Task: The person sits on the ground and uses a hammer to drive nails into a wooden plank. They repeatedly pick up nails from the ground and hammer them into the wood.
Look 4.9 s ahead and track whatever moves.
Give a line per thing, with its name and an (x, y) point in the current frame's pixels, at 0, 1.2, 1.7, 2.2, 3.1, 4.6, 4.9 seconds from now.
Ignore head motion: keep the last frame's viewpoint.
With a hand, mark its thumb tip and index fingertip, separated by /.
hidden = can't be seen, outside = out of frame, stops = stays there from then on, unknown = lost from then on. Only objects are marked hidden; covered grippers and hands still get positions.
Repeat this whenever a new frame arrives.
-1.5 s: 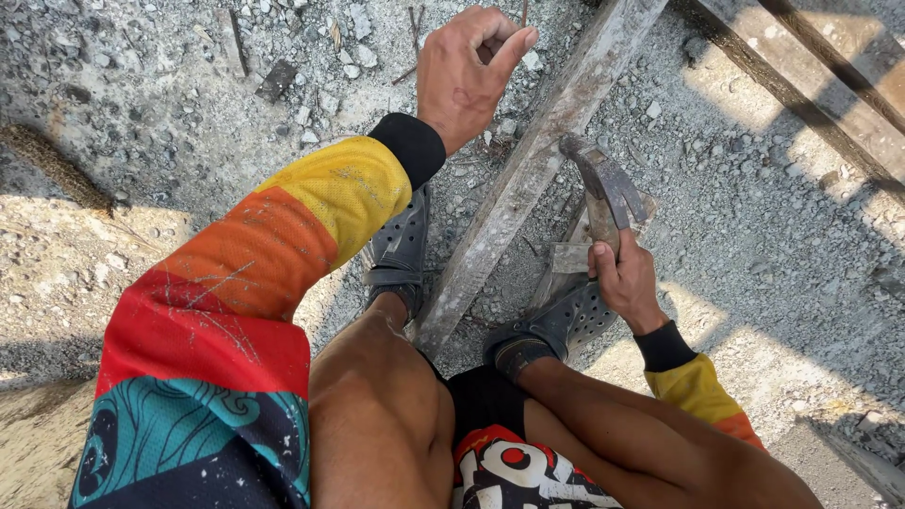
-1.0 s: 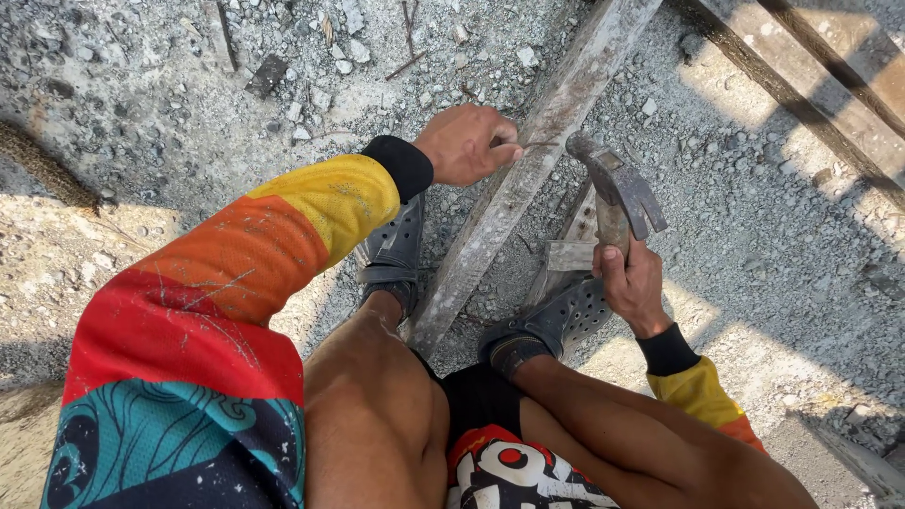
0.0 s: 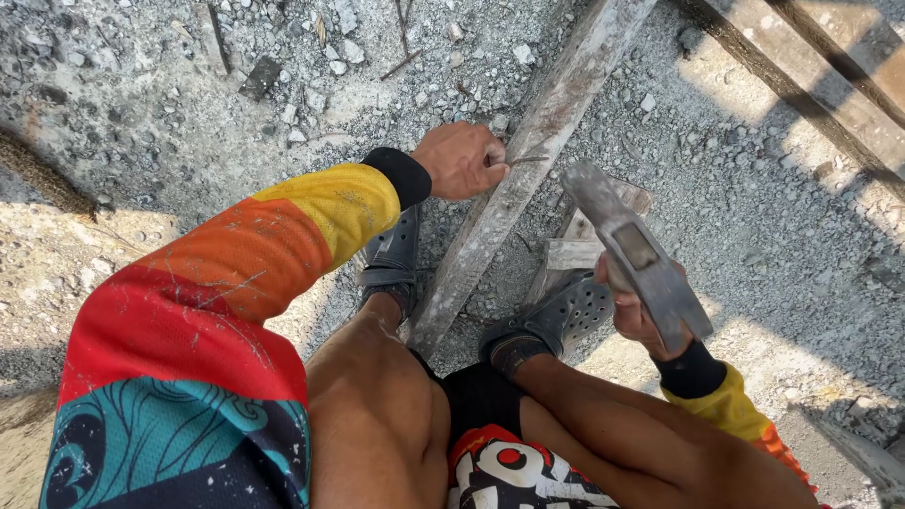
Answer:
claw hammer with wooden handle: (636, 257) (607, 200) (607, 199) (605, 199) (626, 156) (615, 182) (615, 182)
bent rusty nail: (525, 160) (522, 53) (534, 57) (559, 86) (561, 116) outside outside
left hand: (496, 169)/(474, 177) (516, 84)/(493, 111) (525, 90)/(505, 110) (530, 102)/(505, 111) (529, 129)/(514, 133) (509, 15)/(485, 51) (506, 12)/(489, 47)
right hand: (588, 327)/(579, 300) (604, 252)/(595, 249) (603, 252)/(593, 247) (602, 253)/(593, 253) (616, 214)/(613, 212) (605, 235)/(595, 232) (605, 236)/(592, 231)

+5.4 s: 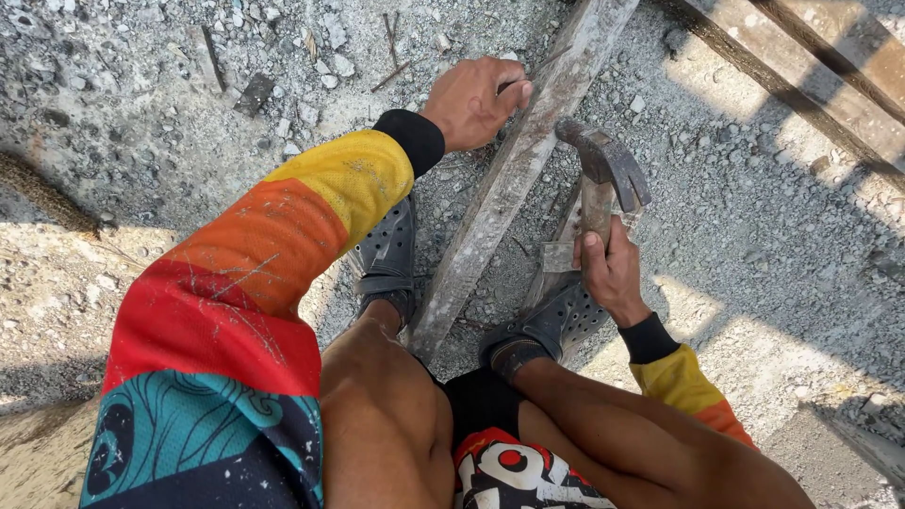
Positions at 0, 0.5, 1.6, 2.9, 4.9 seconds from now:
claw hammer with wooden handle: (604, 173) (631, 138) (604, 134) (568, 182) hidden
bent rusty nail: (547, 62) (552, 90) (543, 104) (370, 151) (367, 156)
left hand: (530, 84)/(503, 113) (519, 107)/(494, 122) (525, 113)/(515, 134) (347, 156)/(327, 153) (348, 160)/(326, 171)
right hand: (593, 233)/(583, 229) (609, 209)/(608, 184) (594, 209)/(594, 211) (569, 237)/(595, 220) unknown

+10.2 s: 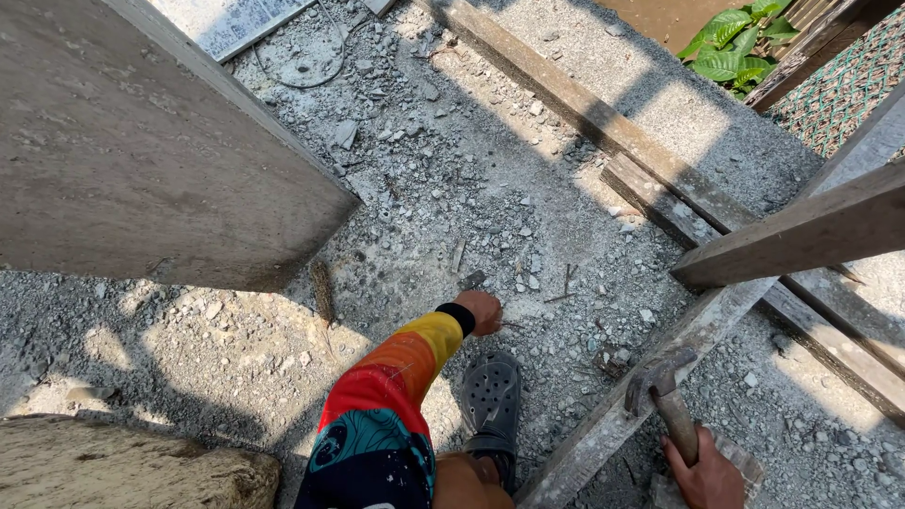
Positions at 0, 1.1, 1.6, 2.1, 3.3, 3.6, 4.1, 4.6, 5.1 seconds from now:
claw hammer with wooden handle: (665, 394) (668, 384) (658, 386) (655, 397) (673, 424) (696, 438) (662, 400) (657, 404) (686, 403)
bent rusty nail: (509, 324) (518, 320) (548, 325) (591, 349) (630, 348) (631, 349) (625, 351) (623, 351) (629, 359)
left hand: (498, 326)/(480, 329) (503, 322)/(486, 325) (536, 321)/(524, 327) (578, 339)/(564, 342) (613, 344)/(611, 348) (610, 348)/(604, 350) (613, 349)/(603, 357) (614, 347)/(603, 356) (608, 354)/(600, 358)
right hand: (667, 444)/(690, 439) (674, 439)/(696, 436) (667, 438)/(689, 427) (675, 443)/(688, 430) (652, 460)/(669, 452) (673, 463)/(669, 446) (653, 429)/(672, 429) (652, 435)/(673, 430) (674, 440)/(669, 454)

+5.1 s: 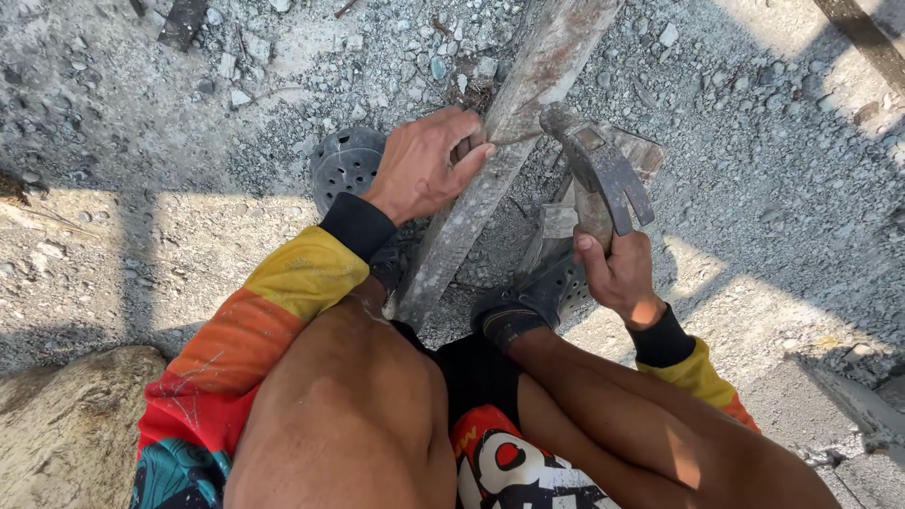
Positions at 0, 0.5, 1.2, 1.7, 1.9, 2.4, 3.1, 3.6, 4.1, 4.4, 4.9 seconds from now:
claw hammer with wooden handle: (595, 175) (565, 192) (566, 212) (593, 229) (558, 188) (514, 177) (599, 199) (561, 204) (597, 183) (604, 194) (588, 187)
bent rusty nail: (515, 140) (504, 132) (513, 134) (511, 134) (499, 137) (451, 148) (507, 140) (516, 137) (525, 138) (477, 84) (509, 25)
left hand: (482, 143)/(471, 151) (484, 137)/(476, 131) (483, 133)/(476, 136) (475, 135)/(472, 137) (481, 138)/(482, 135) (443, 162)/(437, 154) (482, 137)/(482, 135) (493, 138)/(490, 136) (496, 138)/(493, 140) (461, 88)/(463, 88) (465, 69)/(473, 69)
right hand: (581, 234)/(574, 248) (561, 240)/(573, 198) (565, 257)/(579, 224) (571, 269)/(564, 256) (563, 235)/(586, 213) (523, 223)/(542, 210) (586, 236)/(579, 241) (575, 238)/(577, 210) (584, 226)/(604, 235) (594, 236)/(601, 232) (586, 235)/(601, 240)

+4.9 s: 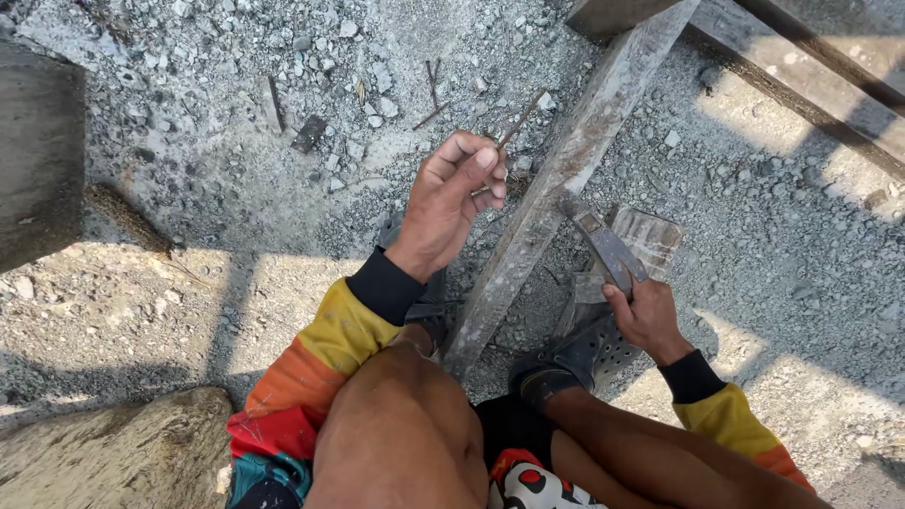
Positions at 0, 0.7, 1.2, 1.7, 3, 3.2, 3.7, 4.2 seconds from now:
claw hammer with wooden handle: (604, 246) (607, 238) (636, 217) (614, 200) (611, 213) stops
bent rusty nail: (520, 122) (536, 138) (548, 167) (547, 173) (505, 107) stops
left hand: (486, 153)/(493, 152) (514, 151)/(514, 153) (523, 179)/(520, 183) (521, 182)/(515, 189) (480, 142)/(487, 139) (481, 143)/(487, 139) (490, 150)/(491, 143) (487, 148)/(492, 144)
right hand: (602, 289)/(618, 295) (605, 282)/(612, 288) (627, 263)/(622, 242) (616, 245)/(635, 211) (612, 257)/(625, 240) (612, 257)/(626, 238) (611, 259)/(627, 228) (610, 258)/(626, 226)

